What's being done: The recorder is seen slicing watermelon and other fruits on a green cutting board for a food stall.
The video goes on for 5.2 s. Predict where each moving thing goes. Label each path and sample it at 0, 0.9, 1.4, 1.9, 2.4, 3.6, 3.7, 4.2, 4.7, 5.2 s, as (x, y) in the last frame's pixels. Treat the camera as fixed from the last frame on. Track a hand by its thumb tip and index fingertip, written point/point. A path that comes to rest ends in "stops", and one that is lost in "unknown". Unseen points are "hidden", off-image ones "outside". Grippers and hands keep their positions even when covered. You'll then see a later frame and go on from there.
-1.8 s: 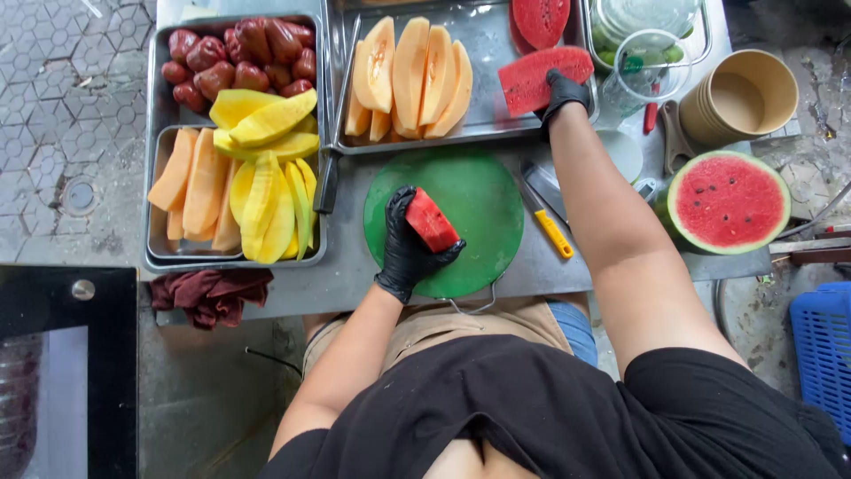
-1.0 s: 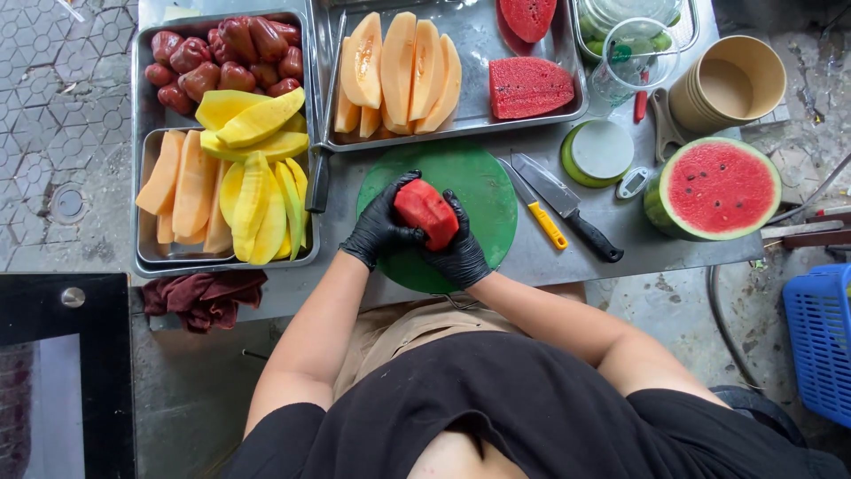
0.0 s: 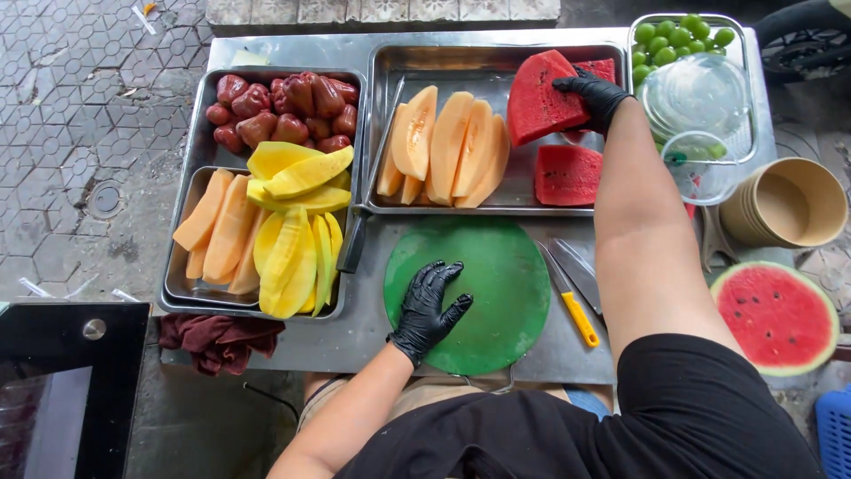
thick peeled watermelon chunk: (545, 97) (523, 103) (534, 126) stops
watermelon half: (773, 318) (773, 318) (773, 318) (773, 318) (763, 354) (463, 320) (468, 336) (486, 328) (479, 324) (476, 326)
large black-handled knife: (582, 277) (582, 277) (582, 277) (582, 277) (582, 277) (582, 277) (582, 277) (557, 277) (536, 327) (512, 325)
left hand: (469, 299)/(457, 268) (472, 307)/(458, 273) (476, 313)/(461, 277) (637, 341)/(630, 273) (682, 301)/(682, 279) (419, 337)/(446, 249) (469, 354)/(449, 251) (481, 335)/(485, 237) (502, 335)/(445, 247) (511, 344)/(439, 261)
right hand: (555, 85)/(553, 75) (534, 145)/(533, 77) (527, 162)/(562, 95) (811, 332)/(801, 312) (797, 356)/(755, 310) (555, 281)/(562, 256) (600, 302)/(620, 271) (575, 331)/(575, 296) (570, 377)/(542, 320) (564, 378)/(520, 324)

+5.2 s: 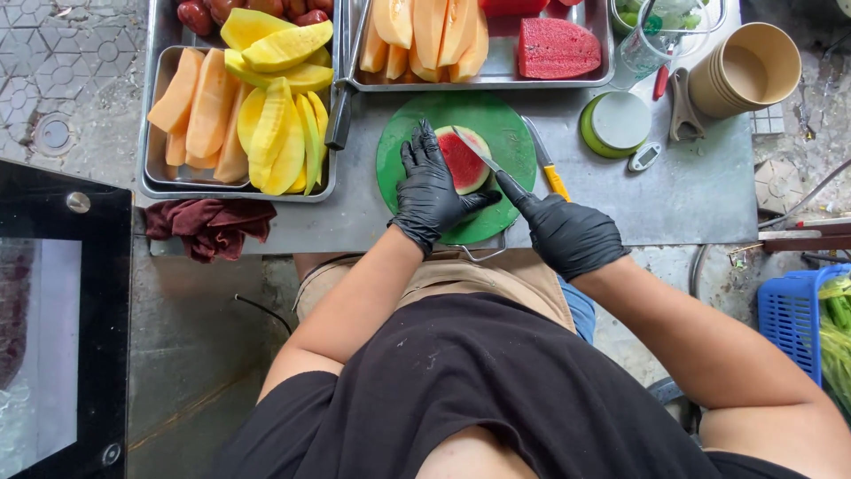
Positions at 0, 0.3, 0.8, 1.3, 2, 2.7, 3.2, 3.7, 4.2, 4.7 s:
watermelon half: (461, 162) (459, 161) (464, 161) (468, 161) (466, 140) stops
large black-handled knife: (495, 168) (481, 152) (483, 159) (483, 162) (493, 175) (469, 132) (495, 170) (487, 169) (472, 134) (480, 165)
left hand: (494, 207)/(425, 122) (488, 201)/(425, 128) (483, 206)/(427, 130) (480, 201)/(429, 123) (467, 192)/(423, 95) (465, 194)/(424, 95) (460, 193)/(426, 95) (422, 188)/(453, 93) (447, 198)/(422, 89) (444, 196)/(424, 91)
right hand: (544, 223)/(502, 169) (524, 203)/(488, 151) (504, 190)/(512, 188) (488, 200)/(495, 195) (506, 216)/(512, 217) (479, 160)/(479, 176) (502, 190)/(493, 215) (496, 211)/(498, 212) (479, 170)/(481, 180) (483, 179)/(475, 204)

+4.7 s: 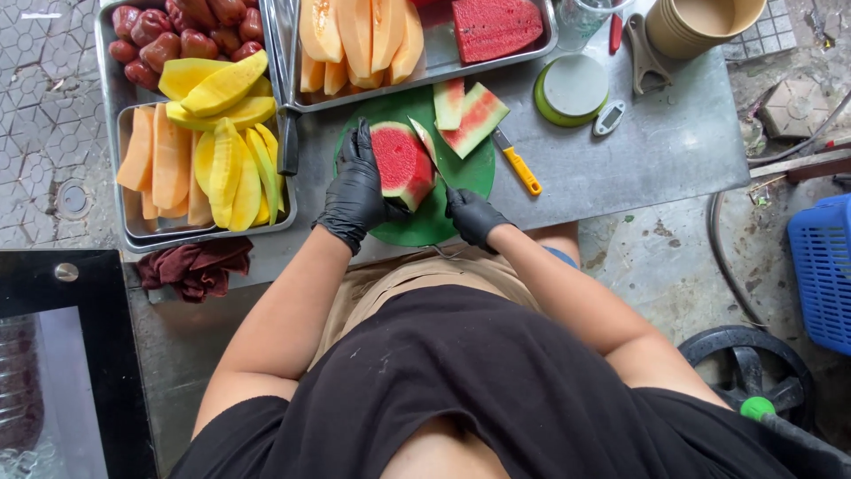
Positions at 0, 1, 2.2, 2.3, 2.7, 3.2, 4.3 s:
large black-handled knife: (439, 174) (417, 156) (422, 189) (413, 168) (426, 156) (438, 166) (439, 189)
left hand: (409, 213)/(358, 119) (402, 215)/(365, 122) (405, 215)/(357, 123) (404, 213)/(358, 126) (404, 213)/(360, 125) (419, 208)/(357, 126) (407, 223)/(387, 131)
right hand: (448, 187)/(448, 212) (440, 197)/(450, 201) (443, 228)/(449, 224) (436, 208)/(442, 209) (438, 182)/(436, 206) (453, 182)/(446, 210) (446, 207)/(444, 226)

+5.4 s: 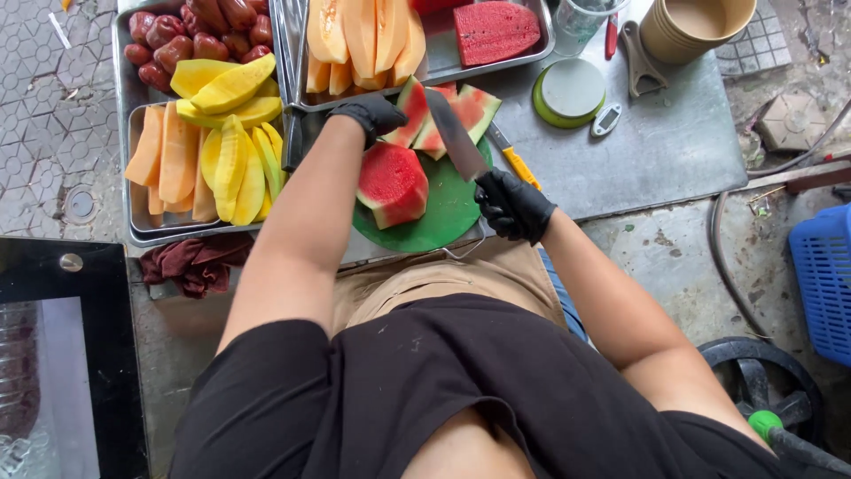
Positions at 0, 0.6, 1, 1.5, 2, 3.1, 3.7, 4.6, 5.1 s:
watermelon half: (391, 184) (391, 184) (391, 184) (404, 193) (390, 179) (390, 205) (385, 195) (377, 187) (375, 186)
large black-handled knife: (465, 150) (460, 121) (503, 140) (456, 187) (434, 219) (437, 195) (441, 167) (419, 199) (373, 173)
left hand: (405, 122)/(389, 119) (390, 79)/(374, 89) (437, 153)/(426, 96) (370, 222)/(429, 171) (405, 217)/(376, 138) (377, 242)/(387, 158) (393, 233)/(348, 146) (391, 214)/(358, 145) (409, 216)/(342, 155)
right hand: (488, 169)/(485, 197) (488, 144)/(485, 160) (532, 152)/(505, 178) (464, 203)/(456, 203) (450, 243)/(447, 237) (462, 202)/(469, 228) (467, 174)/(460, 198) (454, 228)/(461, 223) (409, 202)/(421, 204)

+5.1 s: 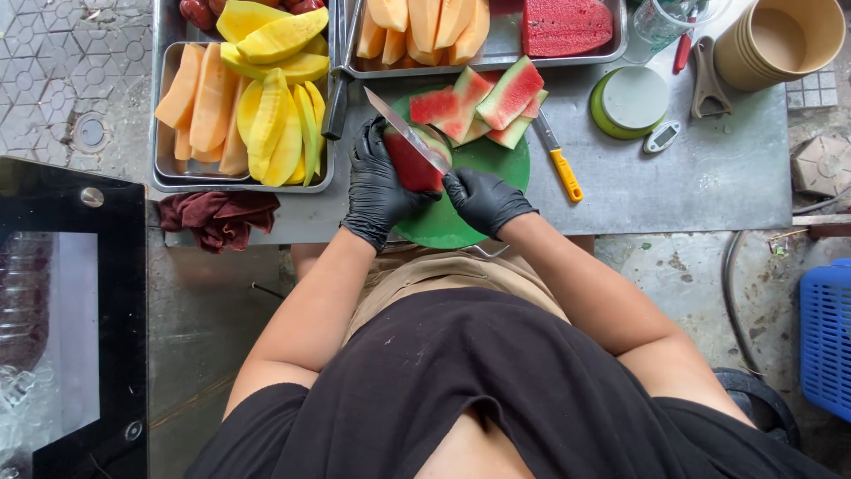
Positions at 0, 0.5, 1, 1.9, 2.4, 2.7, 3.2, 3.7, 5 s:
watermelon half: (416, 158) (414, 160) (420, 153) (436, 159) stops
large black-handled knife: (420, 144) (454, 173) (482, 190) (596, 166) stops
bunch of watermelon rind strips: (480, 106) (480, 106) (480, 106) (487, 104) (496, 114) (495, 132) (530, 124) outside hidden
single watermelon rind piece: hidden hidden hidden hidden (522, 76) (552, 119) (552, 119) (552, 119) (813, 135)
left hand: (441, 195)/(383, 119) (436, 200)/(382, 120) (436, 195)/(383, 118) (466, 137)/(455, 84) (486, 130)/(483, 120) (494, 140)/(470, 104) (460, 31)/(461, 78) (523, 154)/(504, 97) (597, 117)/(609, 68)
right hand: (445, 180)/(454, 185) (467, 187)/(472, 211) (495, 201)/(504, 229) (503, 91)/(528, 88) (489, 111)/(528, 88) (493, 129)/(492, 117) (547, 123)/(524, 116) outside (782, 140)/(793, 138)

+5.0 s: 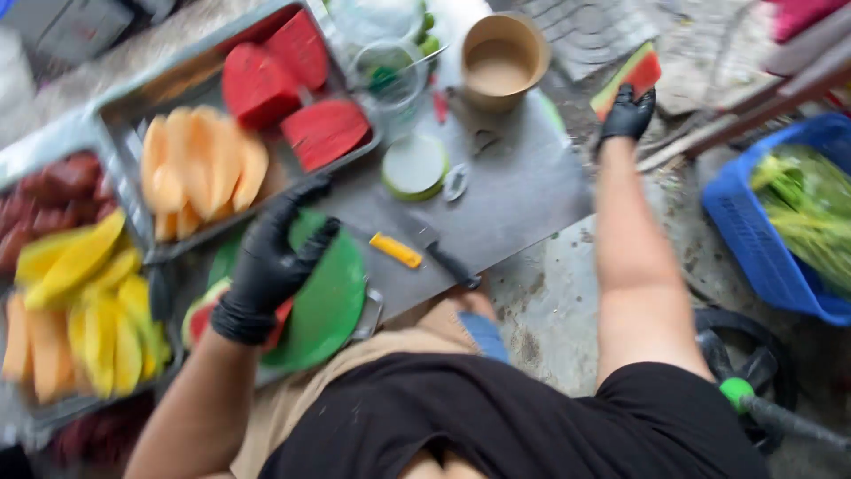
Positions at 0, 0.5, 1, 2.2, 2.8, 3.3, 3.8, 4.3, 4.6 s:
watermelon half: (233, 319) (235, 301) (234, 286) (236, 279) (237, 279) (233, 275) (244, 277) (250, 257) (251, 255)
small yellow-handled knife: (383, 243) (383, 243) (338, 229) (270, 288) (265, 274) (307, 288) (330, 240) (250, 290) (233, 267)
small watermelon rind sliver: hidden hidden hidden hidden (251, 255) (288, 260) (306, 245) stops
left hand: (337, 224)/(325, 178) (258, 326)/(178, 258) (272, 305)/(186, 257) (273, 303)/(186, 253) (274, 302)/(187, 255) (266, 303)/(189, 246) (244, 310)/(230, 235) (287, 281)/(202, 225) (288, 278)/(209, 226)
right hand: (620, 82)/(631, 74) (390, 236)/(372, 209) (378, 230)/(369, 198) (307, 286)/(295, 267) (306, 274)/(298, 262) (334, 275)/(328, 269) (356, 228)/(352, 220) (310, 284)/(295, 268) (292, 262)/(279, 250)

